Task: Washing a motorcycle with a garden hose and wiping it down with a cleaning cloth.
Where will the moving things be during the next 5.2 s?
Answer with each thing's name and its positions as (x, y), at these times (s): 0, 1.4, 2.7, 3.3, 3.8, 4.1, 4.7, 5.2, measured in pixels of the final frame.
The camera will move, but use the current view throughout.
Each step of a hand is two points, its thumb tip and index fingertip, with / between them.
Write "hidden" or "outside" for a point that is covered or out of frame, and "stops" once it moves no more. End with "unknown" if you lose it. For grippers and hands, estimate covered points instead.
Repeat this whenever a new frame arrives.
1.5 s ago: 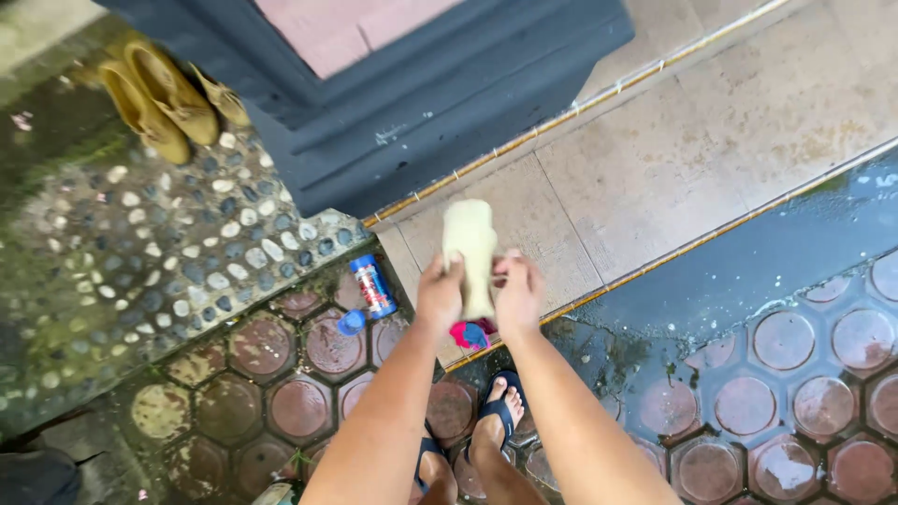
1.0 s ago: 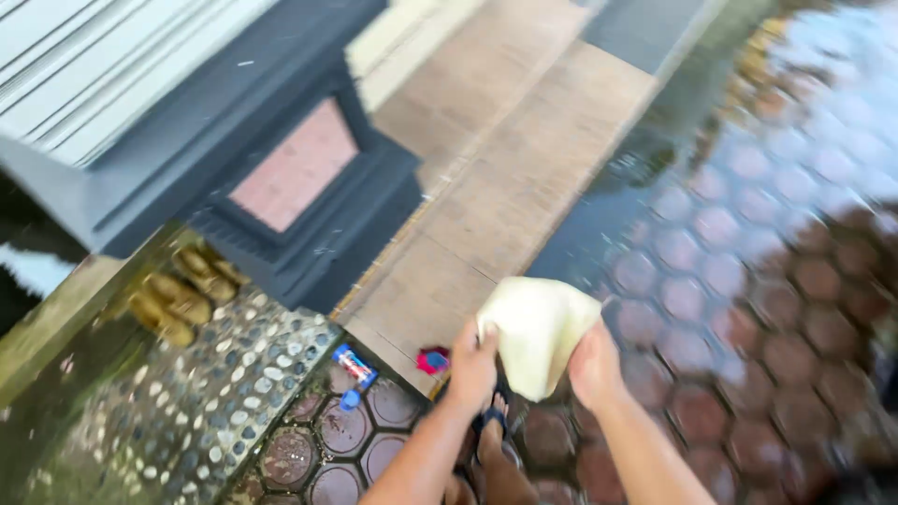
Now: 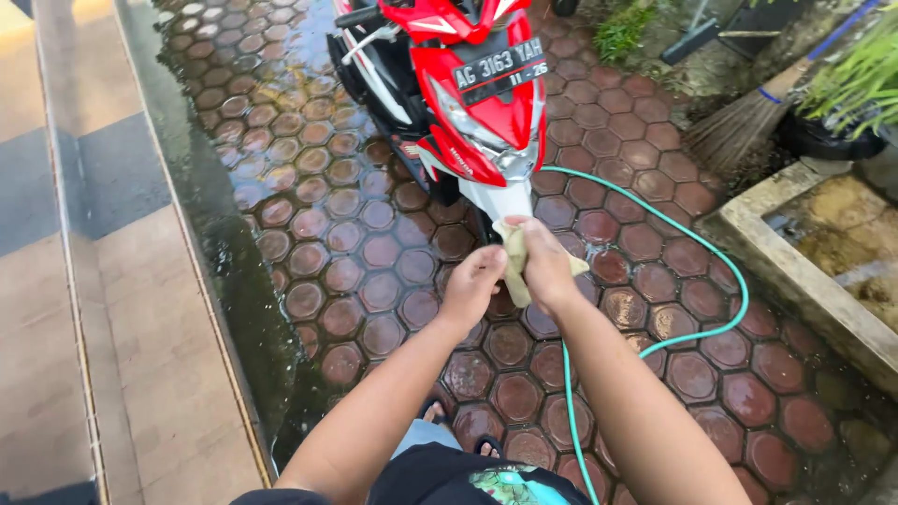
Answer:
pale yellow cleaning cloth: (522, 264) (549, 127) (592, 41) (663, 2) outside outside outside outside
left hand: (496, 256)/(494, 245) (545, 135)/(543, 139) (542, 42)/(541, 56) outside (610, 8)/(602, 12) outside outside outside
right hand: (529, 226)/(508, 223) (570, 120)/(567, 114) outside outside outside outside outside outside

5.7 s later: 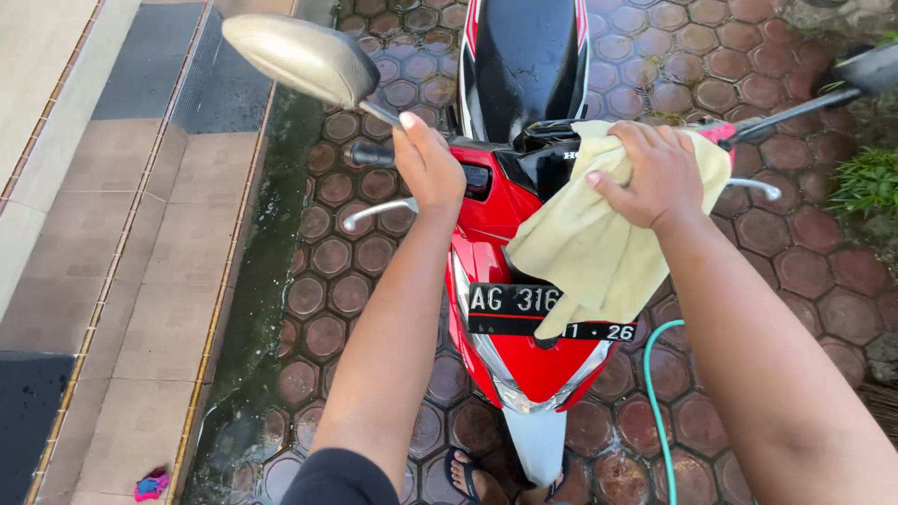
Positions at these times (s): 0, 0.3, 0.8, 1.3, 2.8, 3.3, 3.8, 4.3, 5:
pale yellow cleaning cloth: (613, 231) (610, 221) (540, 236) (586, 238) (599, 236) (620, 230) (651, 219) (637, 199) (623, 229)
left hand: (408, 118)/(430, 138) (412, 122)/(425, 135) (430, 137)/(429, 139) (436, 145)/(436, 145) (529, 161)/(530, 142) (512, 156)/(523, 129) (518, 163)/(520, 123) (538, 173)/(537, 147) (539, 177)/(546, 149)
right hand: (592, 176)/(615, 132) (551, 191)/(572, 152) (537, 183)/(554, 153) (600, 187)/(627, 156) (555, 200)/(570, 200) (587, 177)/(604, 189) (629, 135)/(642, 146) (612, 157)/(621, 172) (612, 175)/(628, 188)

